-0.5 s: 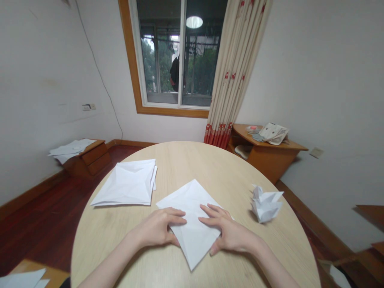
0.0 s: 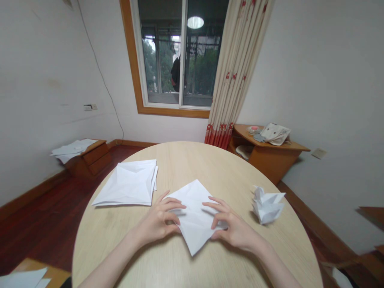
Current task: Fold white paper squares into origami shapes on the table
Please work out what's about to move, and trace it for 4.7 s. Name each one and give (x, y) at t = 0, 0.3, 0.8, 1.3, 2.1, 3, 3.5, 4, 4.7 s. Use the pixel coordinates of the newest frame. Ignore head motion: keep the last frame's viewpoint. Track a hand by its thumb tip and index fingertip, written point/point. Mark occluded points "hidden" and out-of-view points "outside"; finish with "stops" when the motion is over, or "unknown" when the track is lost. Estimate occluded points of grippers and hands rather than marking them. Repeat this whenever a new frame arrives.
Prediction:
white paper square: (194, 214) (195, 211) (194, 207) (195, 206) (195, 202) stops
left hand: (183, 230)/(180, 227) (182, 225)/(177, 223) (180, 212)/(176, 216) (178, 205)/(175, 195) (189, 215)/(195, 201) (190, 217)/(194, 203) (191, 221)/(195, 206) (192, 224)/(196, 209) (192, 226)/(195, 212)
right hand: (210, 237)/(211, 234) (208, 233)/(215, 232) (210, 214)/(215, 221) (212, 204)/(212, 208) (213, 201)/(209, 195) (201, 214)/(194, 202) (198, 218)/(194, 204) (194, 224)/(194, 204) (196, 225)/(194, 204)

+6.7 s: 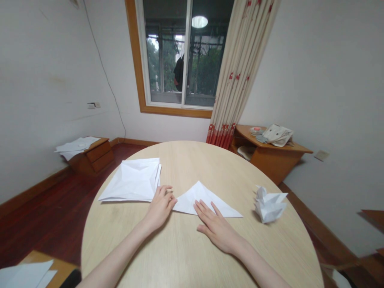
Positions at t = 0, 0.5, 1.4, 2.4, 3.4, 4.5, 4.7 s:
left hand: (175, 197)/(175, 202) (192, 216)/(198, 205) (197, 227)/(201, 212) (194, 231)/(193, 209) (187, 213)/(184, 196) (182, 207)/(185, 190) (181, 206)/(184, 187)
right hand: (197, 225)/(191, 205) (205, 212)/(199, 197) (206, 212)/(202, 199) (215, 211)/(213, 196) (213, 210)/(215, 193) (209, 208)/(212, 186) (210, 206)/(215, 184)

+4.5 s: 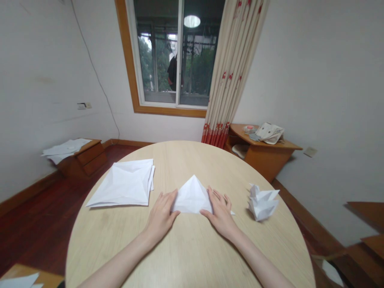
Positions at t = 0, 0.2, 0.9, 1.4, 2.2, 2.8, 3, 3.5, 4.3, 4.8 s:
white paper square: (193, 198) (194, 196) (196, 199) (195, 200) (196, 221) (195, 220) (193, 218) (192, 212) stops
left hand: (176, 208)/(178, 190) (175, 207)/(178, 188) (179, 207)/(176, 186) (172, 201)/(175, 190) (177, 214)/(184, 202) (178, 218)/(188, 212) (180, 220)/(188, 212) (182, 225)/(186, 215) (186, 244)/(188, 217) (180, 249)/(185, 219)
right hand: (204, 208)/(207, 186) (204, 206)/(209, 184) (214, 199)/(214, 183) (222, 198)/(214, 188) (205, 209)/(201, 212) (202, 225)/(196, 216) (201, 225)/(194, 213) (207, 218)/(193, 208) (202, 224)/(193, 215) (206, 250)/(197, 223)

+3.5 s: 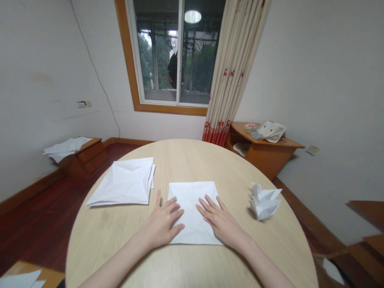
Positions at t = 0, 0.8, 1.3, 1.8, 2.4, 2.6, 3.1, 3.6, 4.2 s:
left hand: (182, 224)/(187, 214) (187, 244)/(188, 217) (180, 248)/(185, 218) (178, 224)/(179, 225) (175, 209)/(172, 216) (174, 207)/(171, 214) (177, 208)/(178, 193) (182, 216)/(190, 201) (187, 219)/(188, 203)
right hand: (208, 217)/(194, 207) (203, 223)/(193, 214) (206, 249)/(198, 222) (205, 234)/(206, 232) (211, 210)/(215, 219) (213, 205)/(216, 213) (209, 204)/(207, 202) (206, 211)/(198, 201) (194, 219)/(190, 204)

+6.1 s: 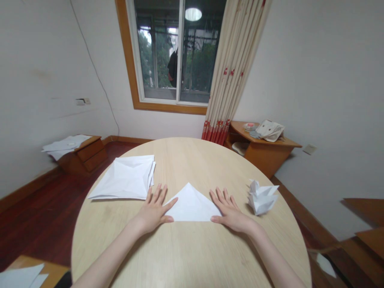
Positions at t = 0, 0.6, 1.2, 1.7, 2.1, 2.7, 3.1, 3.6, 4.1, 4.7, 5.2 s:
white paper square: (190, 205) (189, 205) (189, 201) (188, 199) (188, 199) (188, 198) (189, 193) (193, 190) (192, 192) (195, 209) (195, 206)
left hand: (173, 218)/(177, 198) (155, 218)/(162, 191) (154, 213)/(162, 187) (176, 202)/(172, 184) (180, 207)/(176, 187) (177, 205)/(178, 187) (175, 200)/(177, 184) (175, 198)/(178, 183) (177, 205)/(187, 197) (180, 234)/(184, 205) (181, 231)/(184, 209)
right hand: (209, 217)/(210, 192) (218, 220)/(215, 192) (219, 215)/(211, 193) (204, 201)/(202, 189) (198, 208)/(201, 190) (197, 209)/(199, 190) (200, 203)/(201, 184) (205, 197)/(213, 176) (218, 207)/(207, 188) (202, 215)/(191, 212) (200, 257)/(187, 215)

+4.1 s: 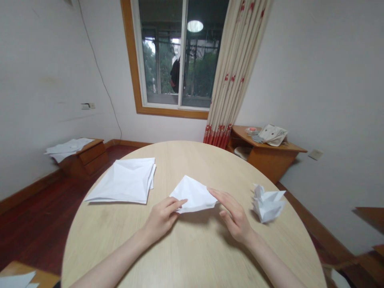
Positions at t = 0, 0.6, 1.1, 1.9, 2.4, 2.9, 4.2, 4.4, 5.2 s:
white paper square: (193, 196) (196, 215) (196, 211) (197, 213) (196, 209) (198, 204) (194, 201) (192, 201) (191, 204)
left hand: (177, 210)/(188, 201) (180, 242)/(185, 210) (180, 238)/(185, 215) (184, 230)/(187, 218) (183, 228)/(186, 218) (182, 225)/(180, 216) (181, 220)/(178, 228) (183, 221)/(180, 228) (187, 230)/(196, 220)
right hand: (221, 212)/(209, 191) (204, 221)/(192, 218) (202, 269)/(187, 221) (216, 283)/(191, 231) (210, 243)/(205, 243) unknown

